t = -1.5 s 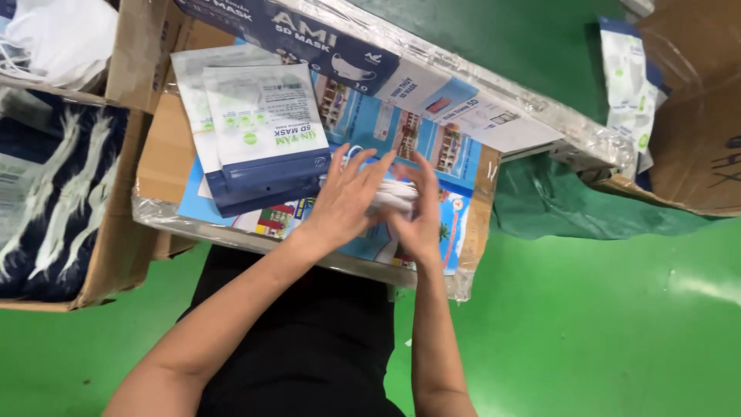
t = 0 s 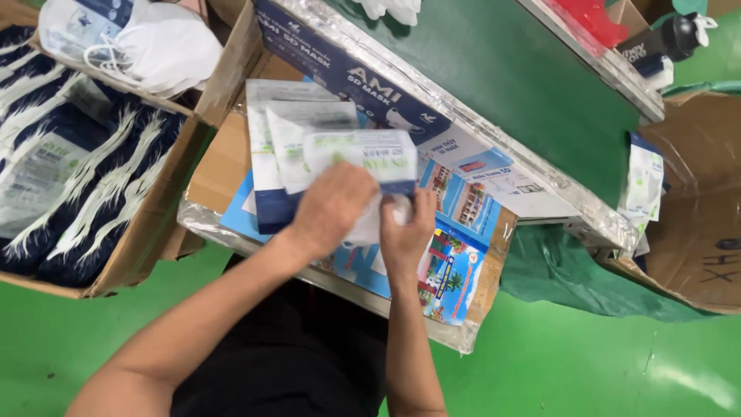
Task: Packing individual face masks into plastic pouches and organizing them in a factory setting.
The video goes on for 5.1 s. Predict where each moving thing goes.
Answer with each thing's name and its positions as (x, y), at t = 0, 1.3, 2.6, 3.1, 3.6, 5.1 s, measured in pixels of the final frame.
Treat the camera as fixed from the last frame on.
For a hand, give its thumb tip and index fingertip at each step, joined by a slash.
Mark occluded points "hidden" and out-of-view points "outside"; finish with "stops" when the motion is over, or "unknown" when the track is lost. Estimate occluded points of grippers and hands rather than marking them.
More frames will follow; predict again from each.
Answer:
stack of white masks: (388, 9) (388, 9) (388, 9) (388, 9) outside (414, 247)
white and navy mask pouch: (361, 162) (375, 145) (473, 220) (671, 185) stops
white and navy mask pouch: (295, 133) (295, 133) (295, 133) (295, 133) (295, 133) (320, 155)
left hand: (366, 202)/(369, 189) (374, 205)/(378, 190) (419, 224)/(410, 186) (325, 204)/(325, 163) (404, 138)/(406, 61) (321, 203)/(325, 196)
right hand: (389, 201)/(398, 197) (412, 222)/(411, 204) (532, 230)/(542, 230) outside (418, 21)/outside (433, 233)/(436, 223)

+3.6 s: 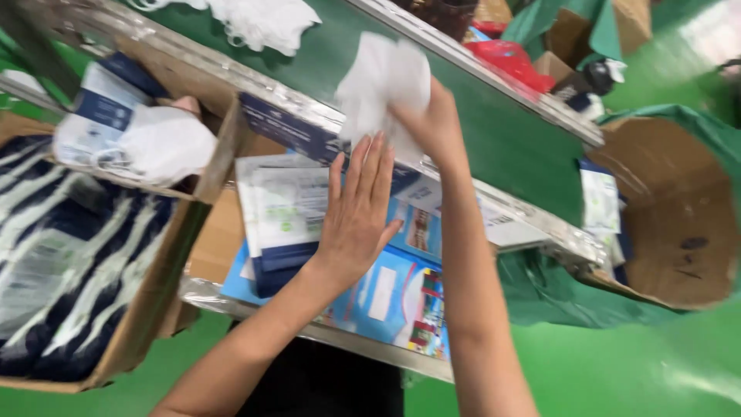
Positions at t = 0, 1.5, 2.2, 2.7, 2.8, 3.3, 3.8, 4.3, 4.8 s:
stack of white masks: (382, 87) (417, 318) (404, 339) (391, 358) (393, 360) (418, 355) hidden hidden hidden
white and navy mask pouch: (289, 214) (313, 228) (344, 228) (350, 235) (348, 236) (382, 229) (323, 217) (384, 333) (402, 321)
left hand: (394, 215)/(389, 155) (317, 275)/(322, 268) (360, 298)/(363, 290) (344, 276)/(347, 263) (354, 286)/(355, 275) (369, 303)/(373, 288) (354, 274)/(354, 265) (388, 322)/(393, 306) (391, 315)/(388, 308)
right hand: (390, 110)/(396, 88) (427, 291)/(428, 281) (387, 272)/(395, 256) (387, 299)/(384, 280) (394, 300)/(391, 280) (415, 282)/(413, 270) (392, 295)/(391, 271) (415, 317)/(416, 305) (436, 305)/(446, 293)

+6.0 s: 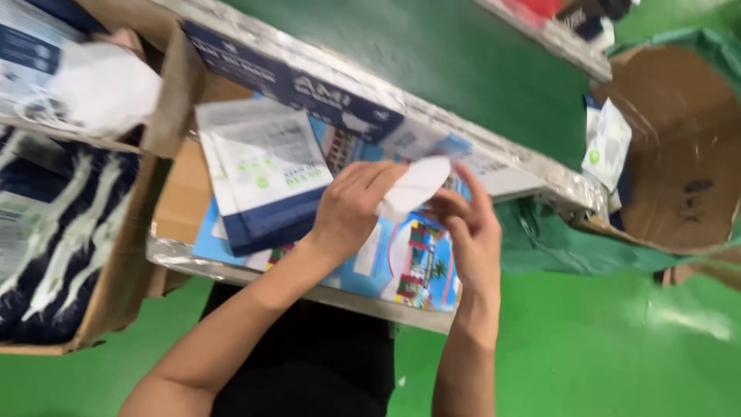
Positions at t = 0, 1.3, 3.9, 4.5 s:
stack of white masks: (415, 185) (315, 244) hidden hidden
white and navy mask pouch: (272, 174) (278, 167) (322, 312) (620, 191)
white and navy mask pouch: hidden hidden (234, 245) (293, 200)
left hand: (386, 195)/(400, 161) (311, 223)/(309, 209) (347, 272)/(343, 263) (327, 227)/(320, 187)
right hand: (431, 212)/(460, 160) (341, 214)/(336, 209) unknown

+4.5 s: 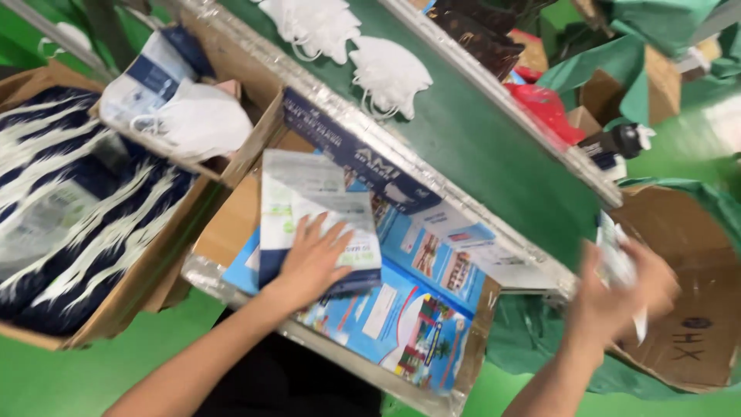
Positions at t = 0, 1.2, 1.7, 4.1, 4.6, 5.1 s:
stack of white masks: (389, 75) (447, 278) (446, 291) hidden hidden hidden
white and navy mask pouch: (619, 272) (718, 221) stops
white and navy mask pouch: (324, 237) (338, 220) (338, 220) (353, 221) (412, 263) (391, 322)
left hand: (351, 267)/(351, 230) (428, 291)/(443, 252) (434, 295)/(457, 253) unknown
right hand: (590, 252)/(609, 247) (443, 294)/(471, 261) (438, 302)/(451, 279) (368, 295)/(365, 282) (443, 349)/(451, 336) (461, 314)/(467, 312)

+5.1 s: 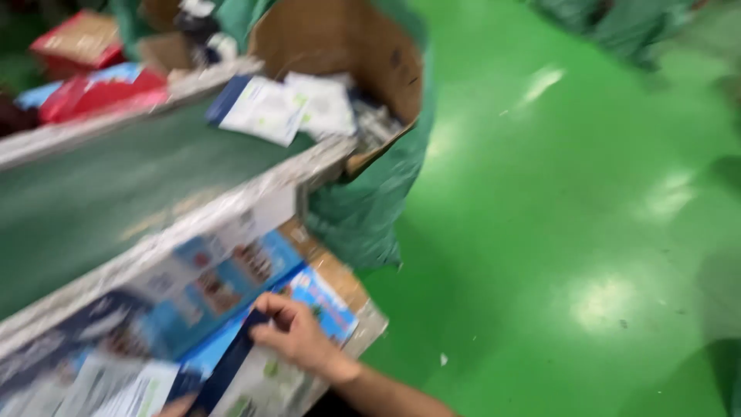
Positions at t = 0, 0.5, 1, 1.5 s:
stack of white masks: hidden outside outside (68, 234)
white and navy mask pouch: (255, 376) (277, 285) hidden hidden
left hand: (189, 399)/(189, 395) (243, 350)/(213, 327) (134, 406)/(110, 375) (202, 281)/(100, 244)
right hand: (248, 334)/(253, 326) (303, 265)/(305, 257) (70, 184)/(106, 165) (146, 229)/(140, 187)

